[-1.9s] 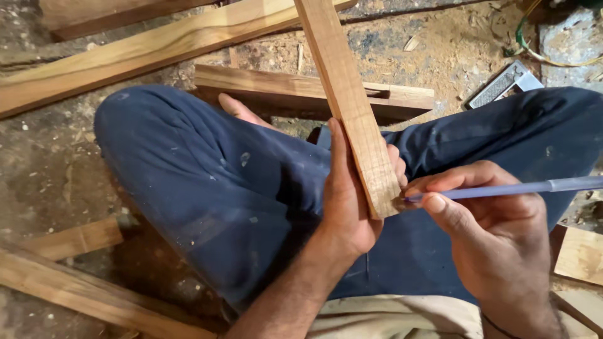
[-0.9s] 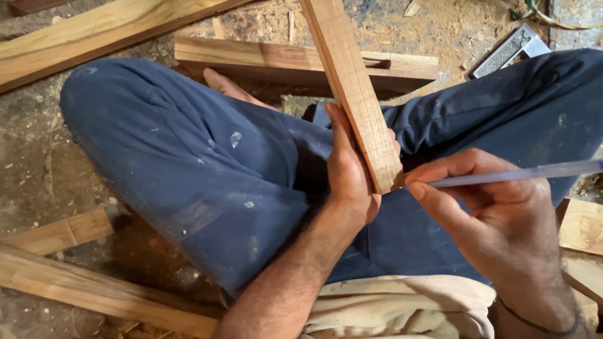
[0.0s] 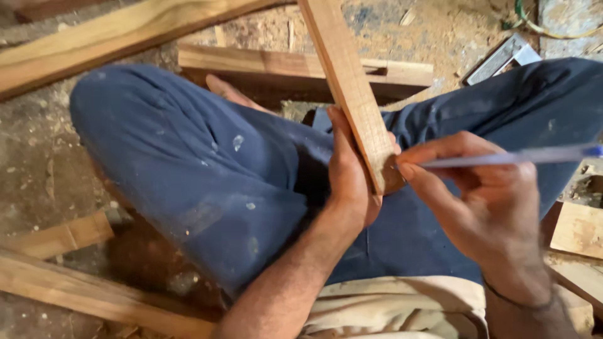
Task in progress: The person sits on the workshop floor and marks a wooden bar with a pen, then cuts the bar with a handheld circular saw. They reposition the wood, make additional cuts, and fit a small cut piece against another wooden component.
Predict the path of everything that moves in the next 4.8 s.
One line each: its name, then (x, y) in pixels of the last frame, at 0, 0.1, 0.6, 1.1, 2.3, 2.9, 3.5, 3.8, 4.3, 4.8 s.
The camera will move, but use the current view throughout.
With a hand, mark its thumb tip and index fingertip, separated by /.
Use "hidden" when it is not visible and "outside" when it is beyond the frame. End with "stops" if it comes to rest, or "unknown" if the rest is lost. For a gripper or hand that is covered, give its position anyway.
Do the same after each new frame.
long brown wooden bar: (351, 92) (348, 90) (348, 93) (351, 97) (354, 102) (355, 98) (349, 85) (346, 83) (344, 78) (340, 73)
blue ballpoint pen: (504, 158) (493, 133) (488, 134) (523, 187) (488, 184) (488, 175) (483, 184) (467, 149) (468, 154) (461, 146)
left hand: (325, 115)/(375, 122) (325, 117)/(373, 121) (325, 120)/(373, 123) (327, 117)/(376, 140) (329, 119)/(378, 132) stops
right hand: (409, 169)/(410, 157) (403, 155)/(405, 146) (400, 154)/(403, 143) (441, 197)/(453, 181) (425, 193)/(427, 186) (427, 187)/(430, 179) (421, 186)/(425, 180) (409, 165)/(414, 158) (410, 169)/(412, 159) (405, 161)/(407, 154)

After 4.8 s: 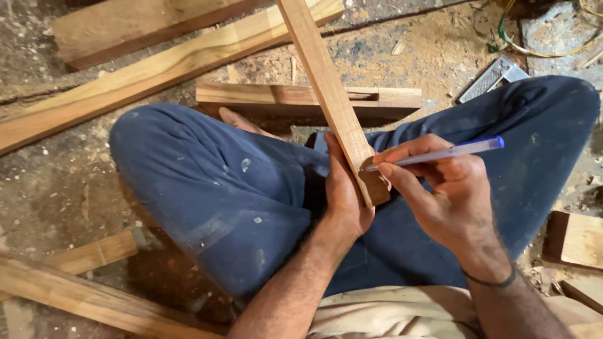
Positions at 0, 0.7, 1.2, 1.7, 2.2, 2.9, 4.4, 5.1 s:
long brown wooden bar: (332, 96) (330, 92) (328, 88) (336, 95) (338, 100) (338, 103) (356, 25) (347, 17)
blue ballpoint pen: (435, 154) (496, 169) (459, 145) (455, 153) (457, 163) (458, 163) (463, 124) (502, 168)
short wooden block with a slot: (307, 102) (307, 102) (307, 102) (307, 102) (307, 102) (307, 102) (307, 102) (309, 83)
left hand: (323, 140)/(367, 150) (320, 134)/(365, 156) (322, 137)/(369, 151) (328, 140)/(372, 148) (326, 137)/(368, 147) (328, 142)/(370, 148) (431, 177)/(433, 184) (318, 85)/(322, 72)
right hand: (388, 170)/(390, 164) (458, 177)/(453, 176) (395, 160)/(408, 155) (391, 166)/(404, 162) (391, 170)/(405, 164) (393, 175)/(407, 167) (418, 122)/(412, 118) (459, 185)/(482, 163)

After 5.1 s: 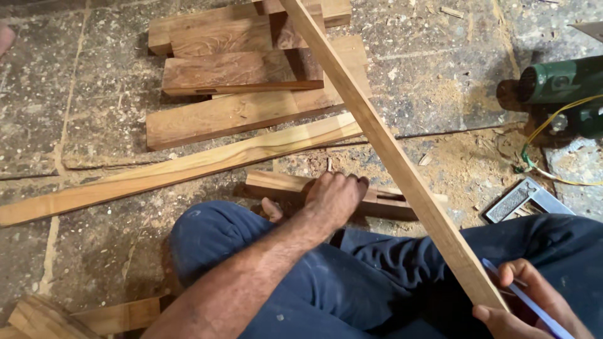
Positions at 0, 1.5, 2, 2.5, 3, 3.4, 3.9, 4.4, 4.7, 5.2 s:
long brown wooden bar: (379, 137) (402, 130) (403, 105) (289, 144) (266, 152) (259, 128) (210, 95) (214, 106) (221, 104) (210, 98)
blue ballpoint pen: (528, 301) (514, 301) (565, 321) (489, 135) (414, 118) (403, 106) (350, 105) (532, 107) (563, 222) (542, 203)
short wooden block with a slot: (341, 196) (340, 148) (235, 101) stops
left hand: (349, 195)/(353, 185) (336, 172)/(350, 140) (356, 62)/(374, 88) (216, 140)/(237, 134) (330, 174)/(301, 123) (315, 154)/(305, 103) (276, 131)/(259, 86) (297, 110)/(280, 85) (328, 104)/(305, 84) (290, 86)/(280, 88)
right hand: (483, 309)/(507, 290) (471, 297)/(488, 281) (521, 305)/(548, 294) (485, 134)/(469, 102) (397, 121)/(400, 107) (386, 125)/(394, 88) (333, 120)/(342, 85) (518, 107)/(494, 106) (594, 214)/(589, 224) outside/(577, 80)

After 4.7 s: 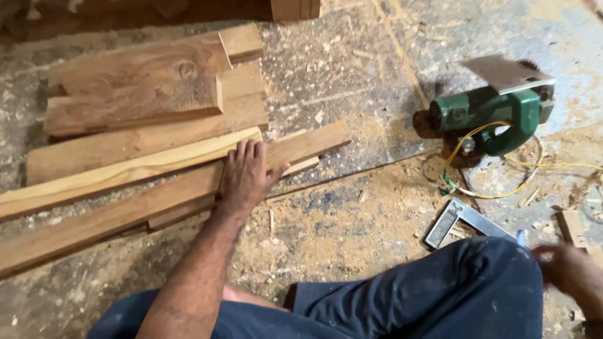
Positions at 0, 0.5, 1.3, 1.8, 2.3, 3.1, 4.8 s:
long brown wooden bar: (170, 198) (155, 191) (139, 186) (92, 189) (92, 189) (110, 183) (177, 179)
blue ballpoint pen: (521, 238) (502, 229) (451, 205) stops
green handheld circular saw: (499, 108) (494, 109) (383, 116) (318, 120) (313, 120) (314, 135) hidden
left hand: (287, 166)/(260, 147) (245, 155)/(234, 157) (244, 147)/(243, 151) (244, 126)/(246, 122) (289, 38)/outside (229, 143)/(225, 137) (236, 147)/(236, 141)
right hand: (548, 236)/(545, 244) (529, 118)/(504, 114) (394, 124)/(395, 113) (337, 106)/(345, 103) (330, 114)/(338, 106) (334, 161)/(328, 147) unknown

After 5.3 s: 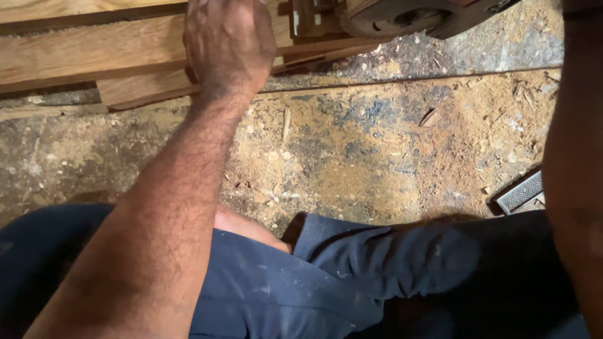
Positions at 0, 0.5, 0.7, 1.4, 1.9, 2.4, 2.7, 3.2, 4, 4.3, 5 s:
long brown wooden bar: (146, 45) (112, 46) (48, 44) outside outside outside outside (26, 47) (16, 46) (52, 44) (52, 44)
left hand: (248, 6)/outside (273, 3)/(270, 5) (268, 4)/(268, 2) outside outside (280, 27)/outside (274, 21)/outside (281, 16)/outside outside outside outside

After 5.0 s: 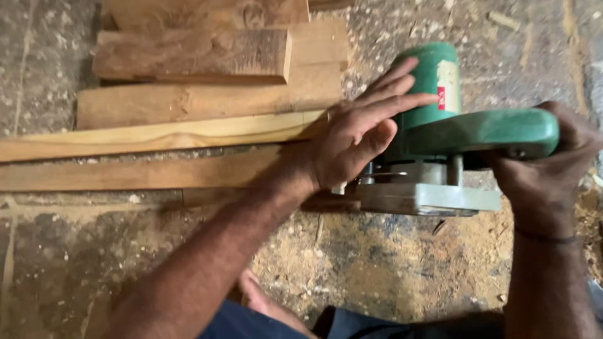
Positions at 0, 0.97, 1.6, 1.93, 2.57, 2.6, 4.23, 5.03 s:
green handheld circular saw: (433, 141) (476, 128) (443, 144) (446, 162) (489, 125) (490, 131) (447, 145) (437, 214)
left hand: (392, 135)/(437, 98) (325, 105)/(311, 55) (257, 93)/(353, 46) (411, 279)/(529, 200) (317, 133)/(312, 138) (319, 141)/(311, 145) unknown
right hand: (488, 136)/(501, 137) (531, 144)/(567, 141) (497, 144)/(532, 143) (496, 149)/(521, 140) (558, 134)/(568, 120) (559, 140)/(569, 126) (494, 136)/(495, 130) (458, 262)/(459, 237)

